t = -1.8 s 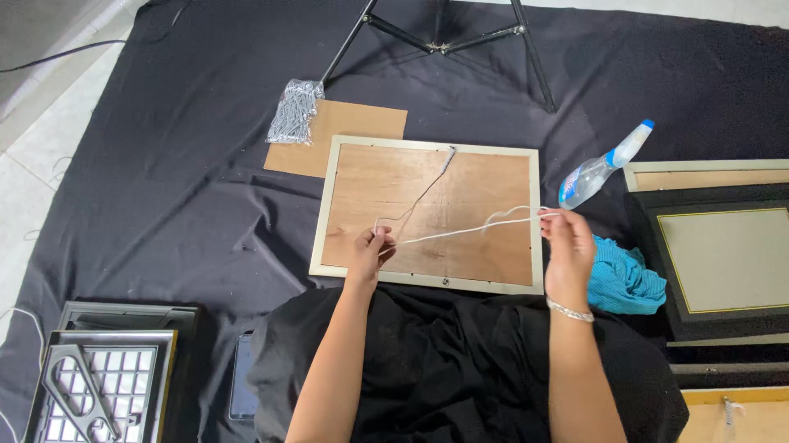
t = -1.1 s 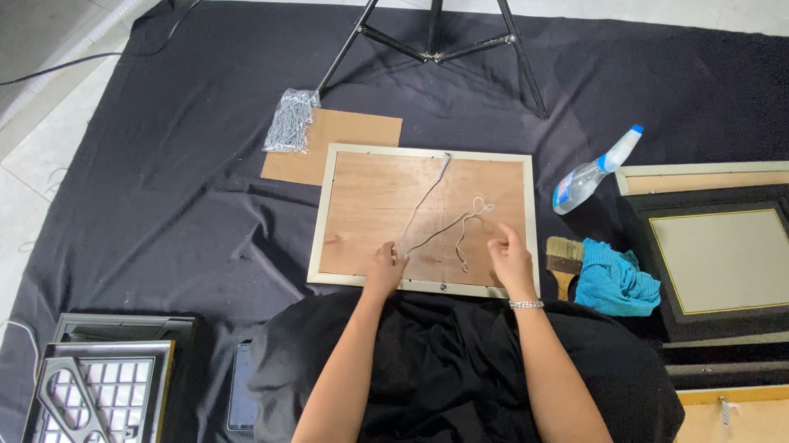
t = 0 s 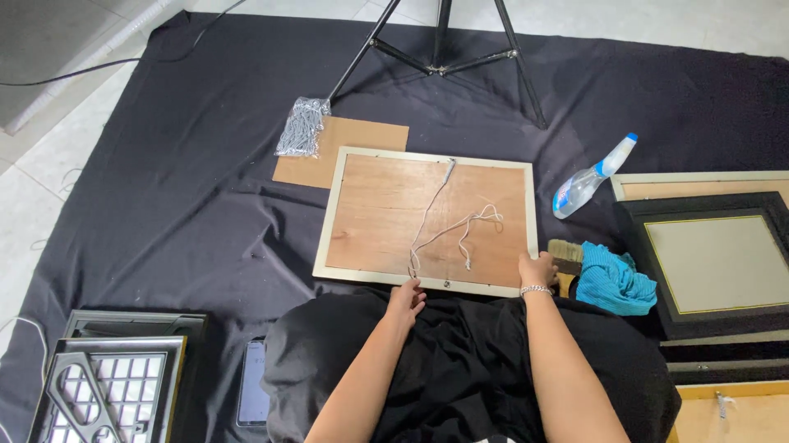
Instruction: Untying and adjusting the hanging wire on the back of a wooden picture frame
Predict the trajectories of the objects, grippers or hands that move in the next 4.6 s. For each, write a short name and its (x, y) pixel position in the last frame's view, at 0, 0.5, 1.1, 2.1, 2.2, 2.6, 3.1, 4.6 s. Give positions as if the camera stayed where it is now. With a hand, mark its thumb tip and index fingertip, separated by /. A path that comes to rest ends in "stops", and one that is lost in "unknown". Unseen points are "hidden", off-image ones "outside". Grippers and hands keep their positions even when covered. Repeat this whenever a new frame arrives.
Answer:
cream wooden picture frame with plywood back: (429, 221) (403, 225) (372, 218) (390, 209) (406, 214) (475, 243) (461, 231) (457, 195)
left hand: (420, 278)/(410, 283) (401, 266)/(374, 273) (364, 254)/(349, 259) (372, 245)/(368, 243) (379, 242)/(376, 244) (382, 251)/(384, 248) (383, 200)/(369, 209) (375, 179)/(367, 171)
right hand: (524, 252)/(540, 252) (504, 263)/(511, 280) (493, 256)/(509, 283) (465, 196)/(479, 212) (484, 201)/(498, 218) (555, 215)/(558, 232) (541, 252)/(537, 260) (509, 233)/(498, 244)

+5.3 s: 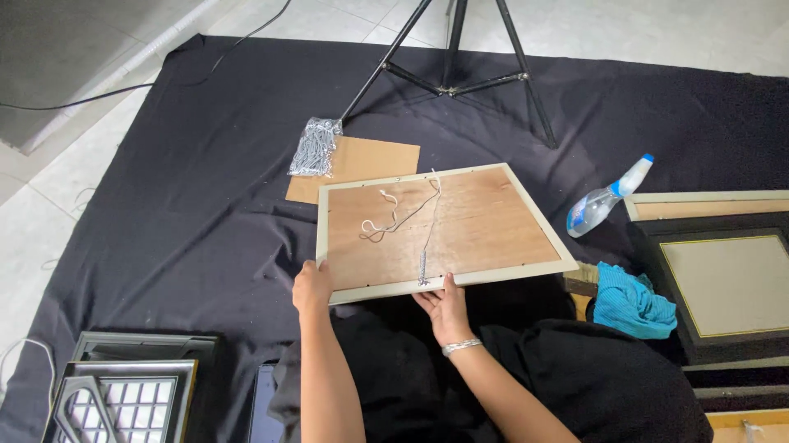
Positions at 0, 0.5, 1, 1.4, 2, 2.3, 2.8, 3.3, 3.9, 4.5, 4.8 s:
cream wooden picture frame with plywood back: (434, 230) (422, 219) (427, 225) (425, 230) (426, 232) (431, 246) stops
white hanging cord: (413, 213) (413, 213) (413, 213) (413, 213) (413, 213) (413, 213) (413, 213) (413, 213) (413, 213) (423, 237) (421, 232)
left hand: (324, 265)/(317, 271) (316, 252)/(312, 250) (327, 249)/(318, 245) (343, 265)/(320, 248) (342, 262)/(329, 252) (352, 248)/(340, 235) (399, 295)/(402, 294) (410, 305)/(405, 298) (410, 314)/(406, 306) (406, 306)/(402, 301) (411, 307)/(411, 302)
right hand: (451, 270)/(443, 274) (536, 273)/(541, 277) (520, 297)/(509, 295) (509, 303)/(508, 300) (512, 280)/(520, 283) (487, 275)/(489, 273) (441, 304)/(439, 301) (443, 321)/(442, 297) (421, 320)/(411, 302) (423, 317)/(410, 302) (420, 304)/(420, 297)

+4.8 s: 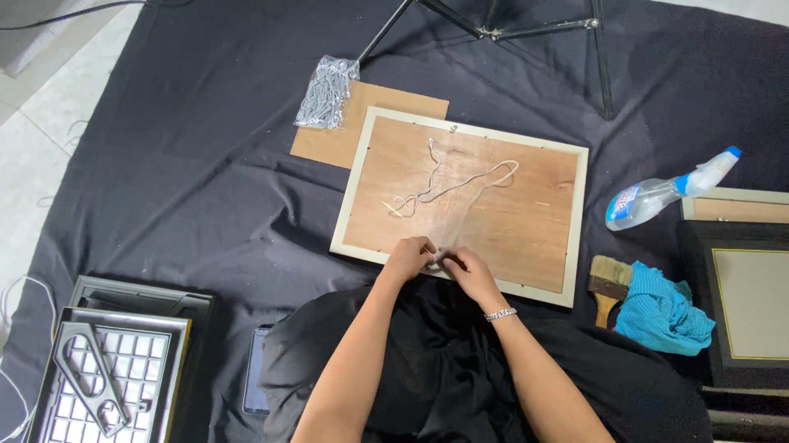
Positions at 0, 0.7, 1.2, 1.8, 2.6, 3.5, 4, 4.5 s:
left hand: (431, 258)/(431, 253) (422, 264)/(424, 261) (423, 254)/(423, 251) (434, 272)/(427, 262) (424, 255)/(430, 248) (427, 260)/(425, 258) (421, 239)/(418, 235) (428, 266)/(425, 264)

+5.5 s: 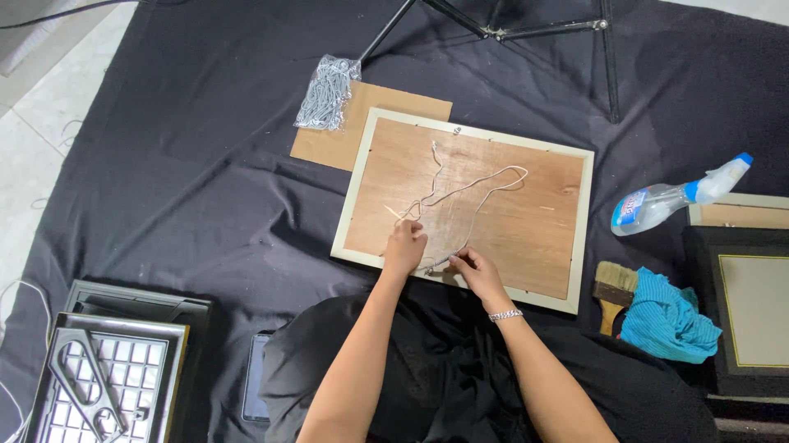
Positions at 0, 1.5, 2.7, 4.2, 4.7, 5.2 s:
left hand: (425, 238)/(420, 231) (430, 262)/(424, 261) (431, 263)/(429, 262) (435, 267)/(430, 265) (430, 261)/(428, 260) (428, 248)/(427, 249)

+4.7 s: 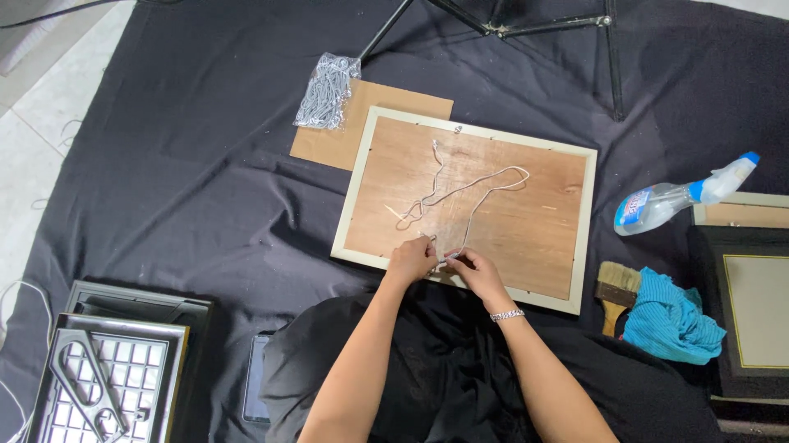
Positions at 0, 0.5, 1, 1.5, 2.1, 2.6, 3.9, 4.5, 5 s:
left hand: (432, 260)/(430, 259) (430, 247)/(429, 247) (434, 264)/(431, 259) (431, 255)/(429, 257) (429, 251)/(428, 250) (421, 249)/(418, 247) (435, 260)/(431, 259) (431, 252)/(427, 249) (428, 246)/(428, 239)

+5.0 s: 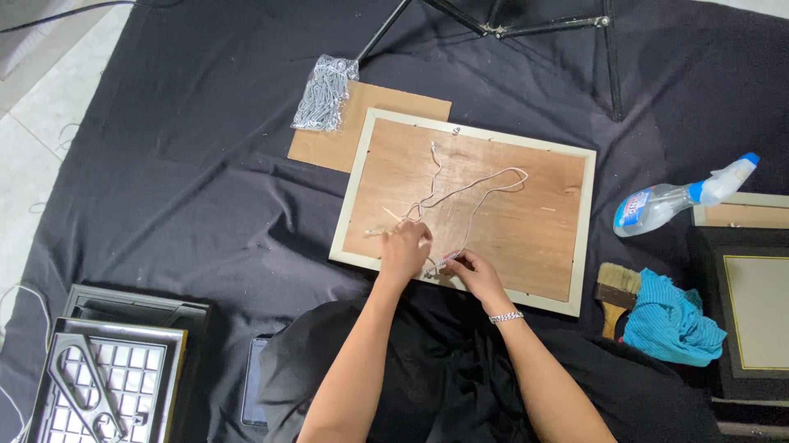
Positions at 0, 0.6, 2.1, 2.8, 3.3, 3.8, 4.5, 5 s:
left hand: (427, 246)/(427, 240) (434, 262)/(431, 259) (428, 252)/(426, 239) (434, 259)/(431, 259) (439, 246)/(429, 262) (427, 239)/(420, 228) (439, 261)/(434, 260) (441, 250)/(437, 259)

